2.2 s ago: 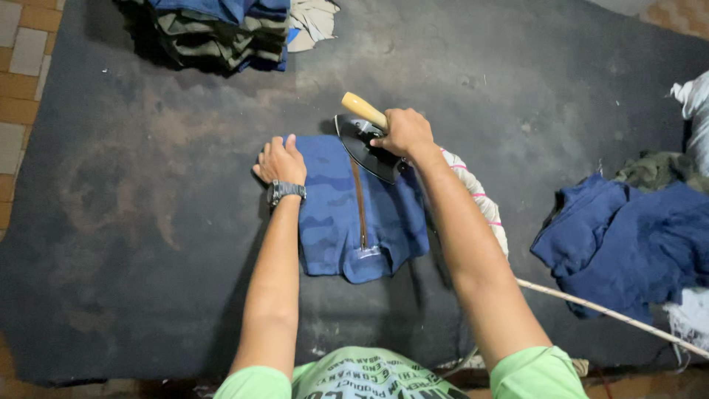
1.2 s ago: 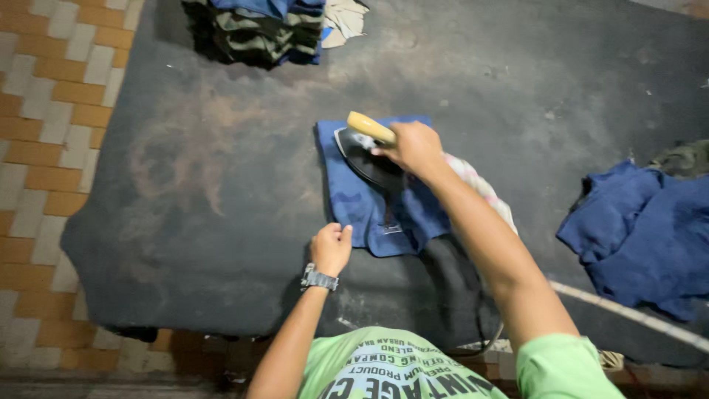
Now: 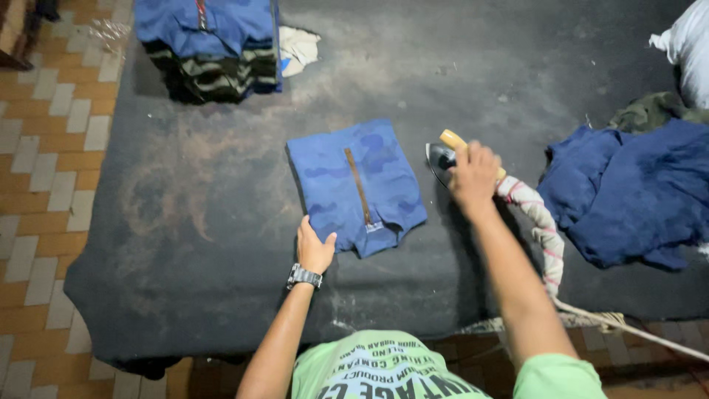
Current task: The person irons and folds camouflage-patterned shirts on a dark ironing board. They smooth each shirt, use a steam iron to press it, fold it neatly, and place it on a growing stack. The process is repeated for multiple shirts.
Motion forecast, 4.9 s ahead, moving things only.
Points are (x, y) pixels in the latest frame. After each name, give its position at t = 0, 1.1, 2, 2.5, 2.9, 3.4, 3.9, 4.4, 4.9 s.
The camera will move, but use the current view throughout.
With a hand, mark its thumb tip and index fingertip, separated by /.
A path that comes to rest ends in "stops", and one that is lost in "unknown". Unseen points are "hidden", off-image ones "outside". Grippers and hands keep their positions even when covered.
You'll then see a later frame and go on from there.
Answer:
steam iron with wooden handle: (454, 162) hidden (450, 171) (485, 177) (515, 189) stops
blue camouflage shirt with brown zipper: (354, 186) outside outside stops
blue camouflage long-sleeve shirt: (634, 191) (634, 191) (634, 191) (634, 191) (634, 191) (634, 191) (471, 215) (329, 236) (346, 240)
left hand: (333, 233)/(306, 215) outside (339, 223)/(332, 202) (361, 230)/(348, 207) (360, 252)/(344, 232) (356, 255)/(339, 238) (434, 234)/(431, 213) (246, 204)/(260, 198) (302, 231)/(288, 203)
right hand: (451, 172)/(456, 153) outside (420, 153)/(430, 134) (487, 169)/(500, 156) (704, 194)/outside (697, 239)/(693, 251) unknown

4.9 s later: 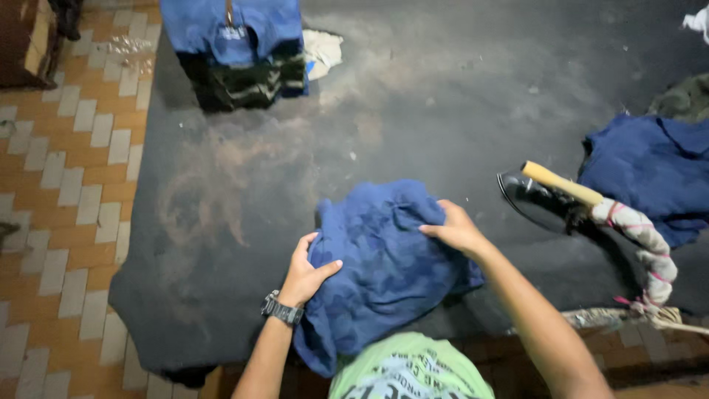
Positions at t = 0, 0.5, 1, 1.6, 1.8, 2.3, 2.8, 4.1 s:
blue camouflage long-sleeve shirt: (379, 264) (387, 176) (407, 240) (393, 240) (397, 253) (393, 257) (388, 256) (383, 227)
left hand: (340, 259)/(321, 232) (320, 154)/(313, 147) (348, 285)/(367, 257) (272, 294)/(268, 300) (278, 328)/(270, 339) (308, 202)/(294, 195) (333, 160)/(322, 165) (345, 138)/(335, 132)
right hand: (424, 228)/(431, 210) (449, 214)/(467, 197) (511, 267)/(488, 263) (532, 266)/(529, 274) (540, 281)/(545, 279) (475, 232)/(478, 224) (427, 152)/(429, 142) (397, 132)/(403, 127)

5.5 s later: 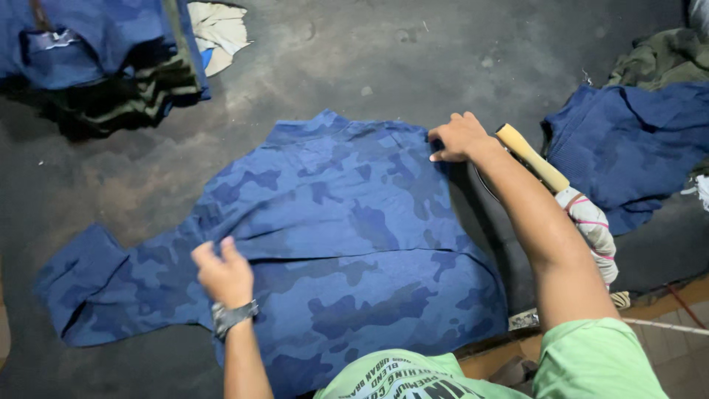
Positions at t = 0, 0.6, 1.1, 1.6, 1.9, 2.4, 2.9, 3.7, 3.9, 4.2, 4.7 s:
blue camouflage long-sleeve shirt: (346, 246) (342, 247) (344, 254) (347, 257) (358, 257) (343, 270) (321, 313) (356, 250) (352, 250) (345, 257) (344, 253)
left hand: (232, 239)/(216, 242) (240, 243)/(221, 248) (245, 242)/(221, 238) (232, 243)/(228, 232) (249, 247)/(244, 231) (136, 269)/(100, 263) (167, 266)/(168, 242) (203, 213)/(195, 205) (234, 249)/(223, 236) (240, 334)/(230, 318) (207, 345)/(209, 335)
right hand: (432, 161)/(430, 142) (424, 185)/(424, 175) (470, 253)/(461, 237) (498, 251)/(476, 234) (500, 255)/(479, 239) (480, 281)/(480, 264) (435, 258)/(432, 242) (433, 213)/(436, 217) (428, 214)/(434, 219) (424, 203)/(437, 202) (439, 201)/(445, 191)

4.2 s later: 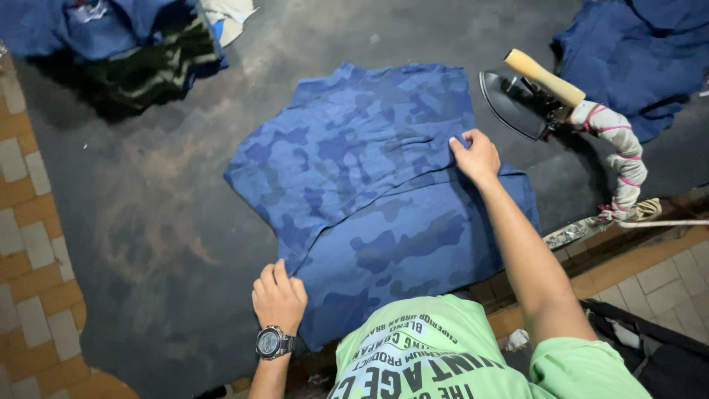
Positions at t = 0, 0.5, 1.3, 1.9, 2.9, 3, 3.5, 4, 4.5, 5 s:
blue camouflage long-sleeve shirt: (382, 197) (381, 193) (385, 206) (395, 194) (381, 195) (385, 194) (338, 203) (336, 190) (342, 205) (365, 204)
left hand: (293, 274)/(283, 259) (264, 287)/(265, 278) (318, 226)/(293, 183) (367, 169)/(337, 151) (472, 110)/(457, 111) (468, 108)/(457, 111) (374, 141)/(358, 134) (381, 147)/(364, 126) (317, 297)/(289, 312) (342, 336)/(336, 334)
right hand: (453, 141)/(466, 139) (467, 137)/(473, 127) (490, 194)/(496, 176) (533, 231)/(557, 233) (528, 281)/(521, 278) (528, 289)/(523, 284) (446, 325)/(444, 314) (461, 276)/(463, 275) (457, 277)/(460, 279) (402, 389)/(391, 354)

